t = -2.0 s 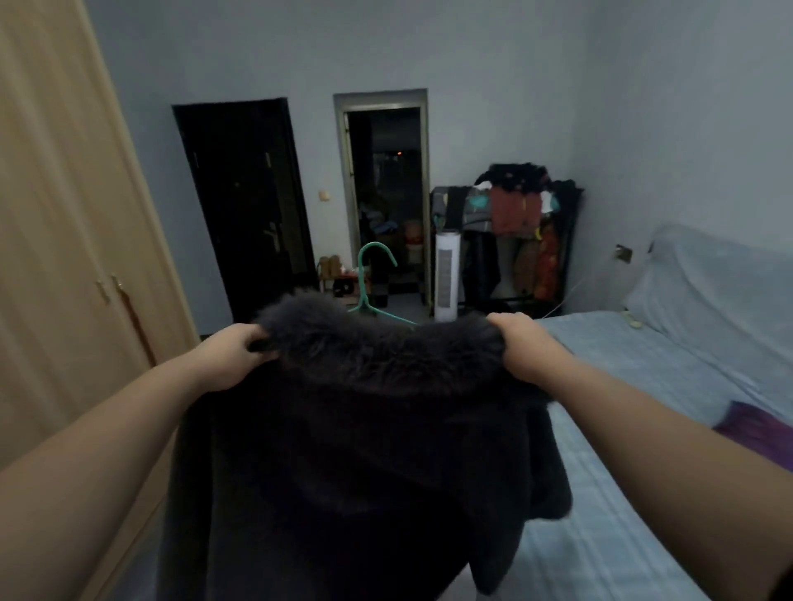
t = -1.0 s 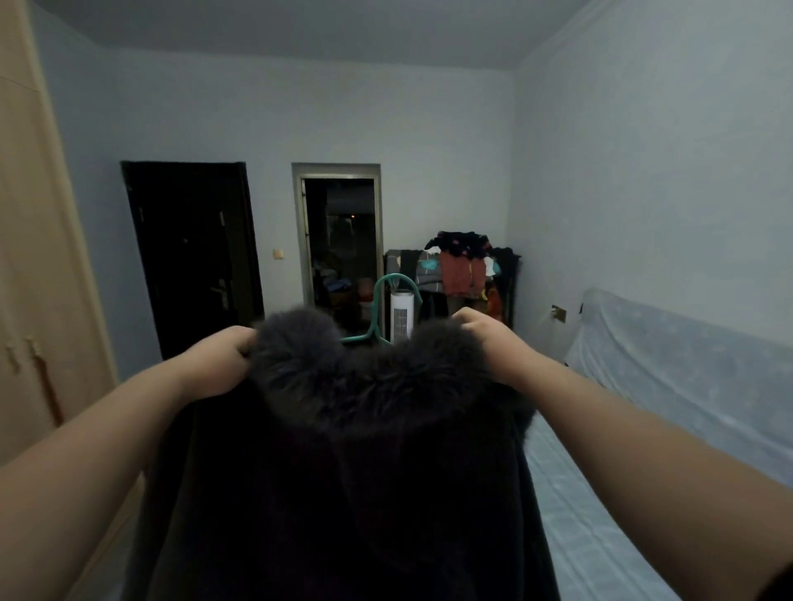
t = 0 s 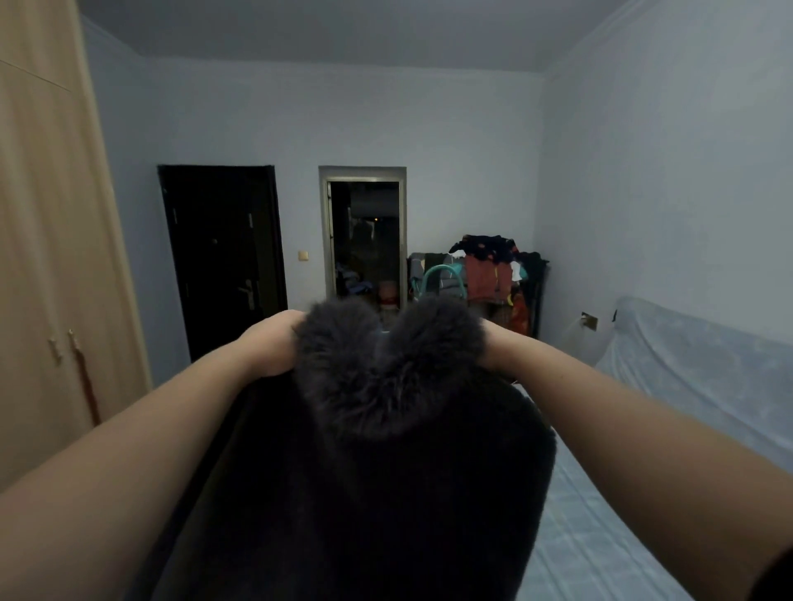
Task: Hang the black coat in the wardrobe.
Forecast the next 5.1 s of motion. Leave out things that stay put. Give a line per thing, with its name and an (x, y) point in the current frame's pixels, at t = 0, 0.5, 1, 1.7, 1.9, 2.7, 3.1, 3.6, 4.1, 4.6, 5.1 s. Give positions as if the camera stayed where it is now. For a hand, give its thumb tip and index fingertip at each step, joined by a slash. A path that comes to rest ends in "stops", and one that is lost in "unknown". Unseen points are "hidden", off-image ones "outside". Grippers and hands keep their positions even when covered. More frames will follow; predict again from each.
black fur-collared coat with green hanger: (372, 471) (387, 472) (399, 485) (392, 479) (390, 490) (367, 519) (293, 589) outside hidden hidden hidden
left hand: (322, 342)/(322, 347) (316, 363)/(324, 348) (354, 386)/(362, 360) (349, 377)/(351, 381) (356, 371)/(356, 376) (399, 382)/(389, 391) (266, 420)/(260, 445) outside unknown
right hand: (450, 346)/(445, 352) (439, 377)/(440, 364) (449, 371)/(450, 375) (469, 396)/(456, 342) (440, 396)/(430, 381) (427, 398)/(410, 373) (364, 432)/(350, 378) unknown

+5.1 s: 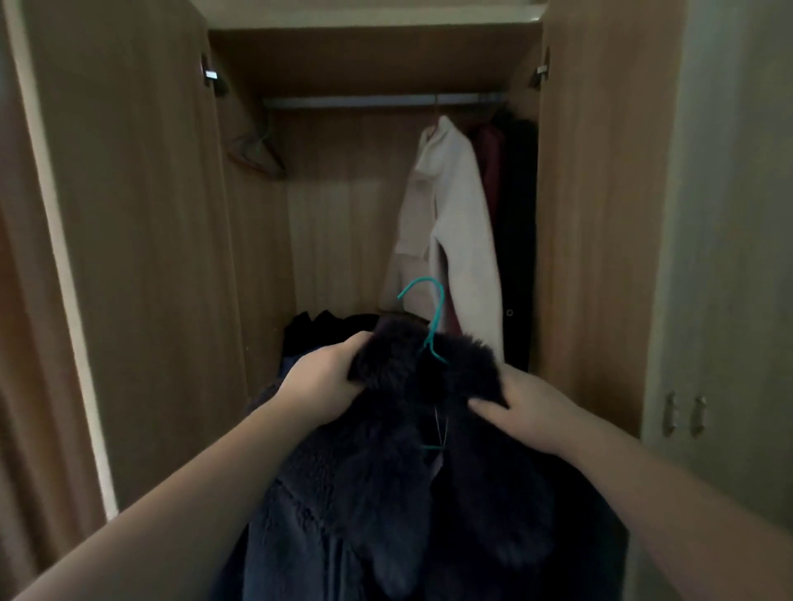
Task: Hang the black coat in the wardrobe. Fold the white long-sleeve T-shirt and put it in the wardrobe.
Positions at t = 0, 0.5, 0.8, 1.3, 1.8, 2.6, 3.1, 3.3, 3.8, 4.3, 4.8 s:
black fur-collared coat with green hanger: (428, 483) (374, 342) (365, 251) (371, 197) (383, 179) (389, 256) (389, 256) (389, 256) (389, 256) hidden hidden
left hand: (375, 374)/(382, 336) (335, 282)/(336, 251) (351, 210)/(345, 179) (370, 159)/(370, 134) (384, 148)/(384, 126) (380, 187)/(381, 163) (393, 261)/(394, 234) (417, 312)/(418, 280) outside unknown
right hand: (467, 401)/(460, 362) (402, 278)/(400, 252) (408, 211)/(403, 193) (423, 143)/(420, 139) (435, 135)/(430, 123) (416, 175)/(419, 150) (435, 260)/(444, 232) (469, 315)/(483, 282) outside unknown

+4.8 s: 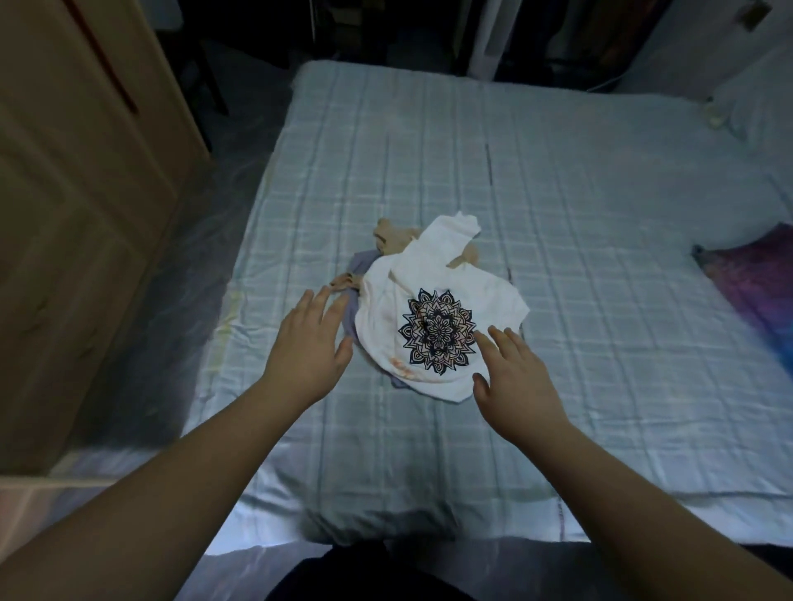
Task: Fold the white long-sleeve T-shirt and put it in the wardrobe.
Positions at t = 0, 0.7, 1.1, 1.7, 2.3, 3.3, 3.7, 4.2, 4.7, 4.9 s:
white long-sleeve T-shirt: (440, 316) (440, 316) (437, 304) (452, 299) (446, 314) (455, 328) (442, 304) (454, 288) (485, 304) (537, 303)
left hand: (349, 339)/(340, 299) (341, 322)/(332, 299) (341, 323)/(342, 314) (394, 314)/(395, 311) (335, 339)/(341, 334) (414, 368)/(422, 365) (474, 365)/(470, 328) (462, 255)/(480, 263) (492, 248)/(487, 254) (512, 248)/(492, 248)
right hand: (479, 380)/(481, 334) (392, 290)/(380, 269) (391, 285)/(387, 284) (397, 350)/(383, 331) (420, 377)/(418, 353) (474, 368)/(475, 366) (474, 322)/(464, 317) (513, 326)/(506, 289) (530, 295)/(513, 292) (595, 273)/(585, 273)

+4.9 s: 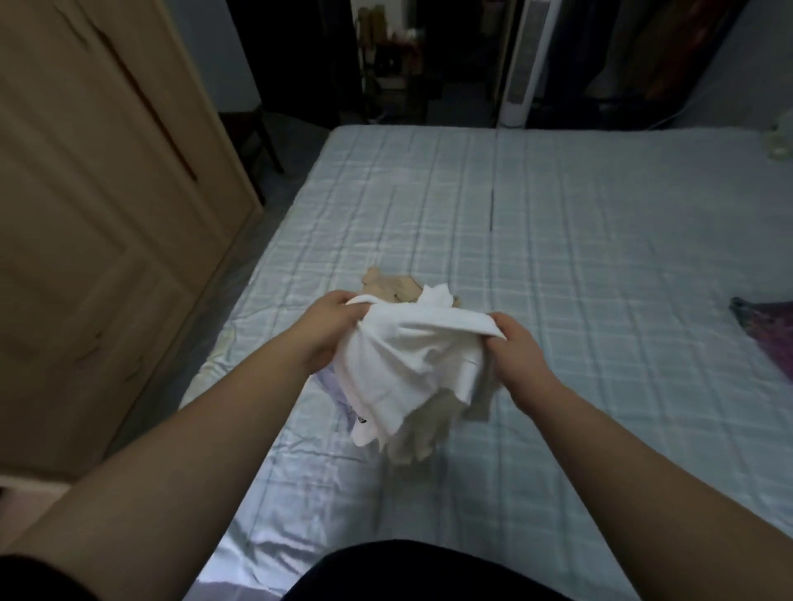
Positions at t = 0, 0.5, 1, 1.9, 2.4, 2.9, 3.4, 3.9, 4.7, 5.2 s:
white long-sleeve T-shirt: (415, 362) (420, 443) (399, 462) (364, 420) (385, 429) (394, 420) (360, 437) (283, 435) outside outside
left hand: (376, 307)/(373, 305) (345, 429)/(357, 427) (337, 468)/(335, 472) (327, 425)/(309, 402) (347, 411)/(368, 392) (352, 385)/(375, 352) (268, 376)/(290, 344) (26, 264)/(85, 255) (354, 488)/(350, 421) (201, 377)/(247, 382)
right hand: (482, 333)/(473, 333) (472, 477)/(453, 469) (448, 445)/(446, 417) (309, 412)/(284, 388) (411, 400)/(395, 396) (417, 433)/(402, 399) (460, 311)/(460, 324) (479, 222)/(483, 258) (266, 529)/(287, 441) (438, 512)/(417, 431)

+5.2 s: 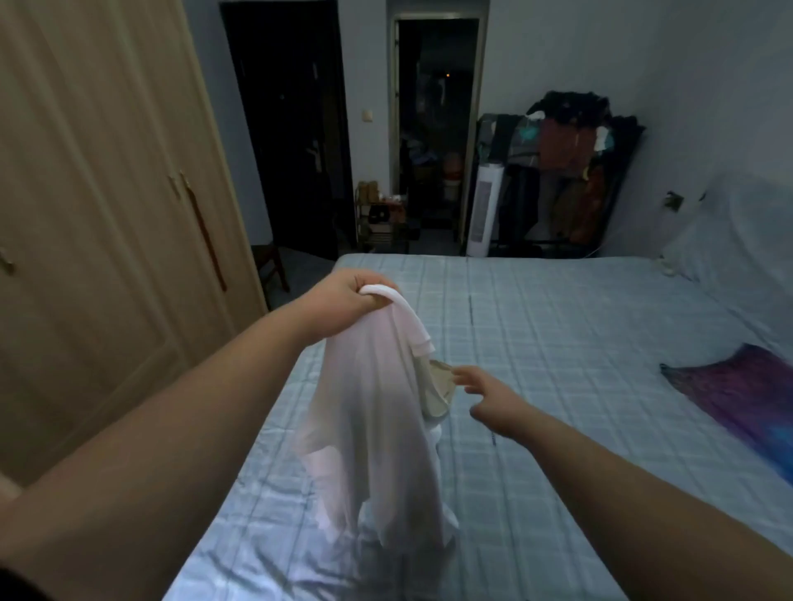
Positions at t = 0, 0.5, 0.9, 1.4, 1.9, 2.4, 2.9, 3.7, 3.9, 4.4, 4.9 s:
white long-sleeve T-shirt: (378, 421) (297, 425) (299, 405) (379, 364) (497, 377) (614, 414) (643, 412) (557, 416) (547, 433) (537, 429) (534, 435)
left hand: (384, 296)/(403, 297) (231, 290)/(250, 291) (162, 316)/(165, 329) (261, 271)/(259, 288) (407, 247)/(399, 261) (508, 292)/(483, 305) (561, 327)/(534, 341) (496, 329)/(489, 336) (489, 339)/(482, 346) (483, 348)/(473, 352) (479, 361)/(467, 361)
right hand: (471, 413)/(453, 377) (383, 368)/(376, 367) (383, 270)/(379, 275) (476, 228)/(480, 241) (690, 274)/(698, 295) outside (787, 319)/outside (613, 330)/(622, 338) (590, 341)/(598, 347) (567, 351)/(573, 357) (563, 361)/(569, 364)

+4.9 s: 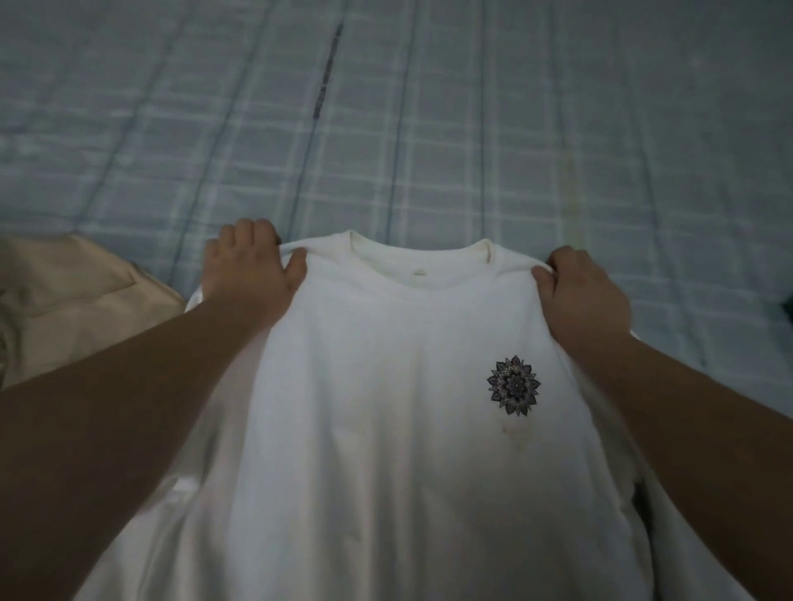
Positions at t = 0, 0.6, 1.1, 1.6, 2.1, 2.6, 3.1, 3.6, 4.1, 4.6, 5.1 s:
white long-sleeve T-shirt: (421, 434) (413, 515) (413, 515) (413, 515) (413, 515) (385, 541) (435, 507) (428, 456) (528, 460) (532, 449) (558, 503)
left hand: (295, 255)/(263, 250) outside outside outside outside outside outside (714, 465)/(732, 430) (781, 384)/(781, 385) (738, 393)/(736, 378) (784, 420)/outside
right hand: (543, 265)/(555, 271) outside outside outside outside outside outside outside outside outside outside

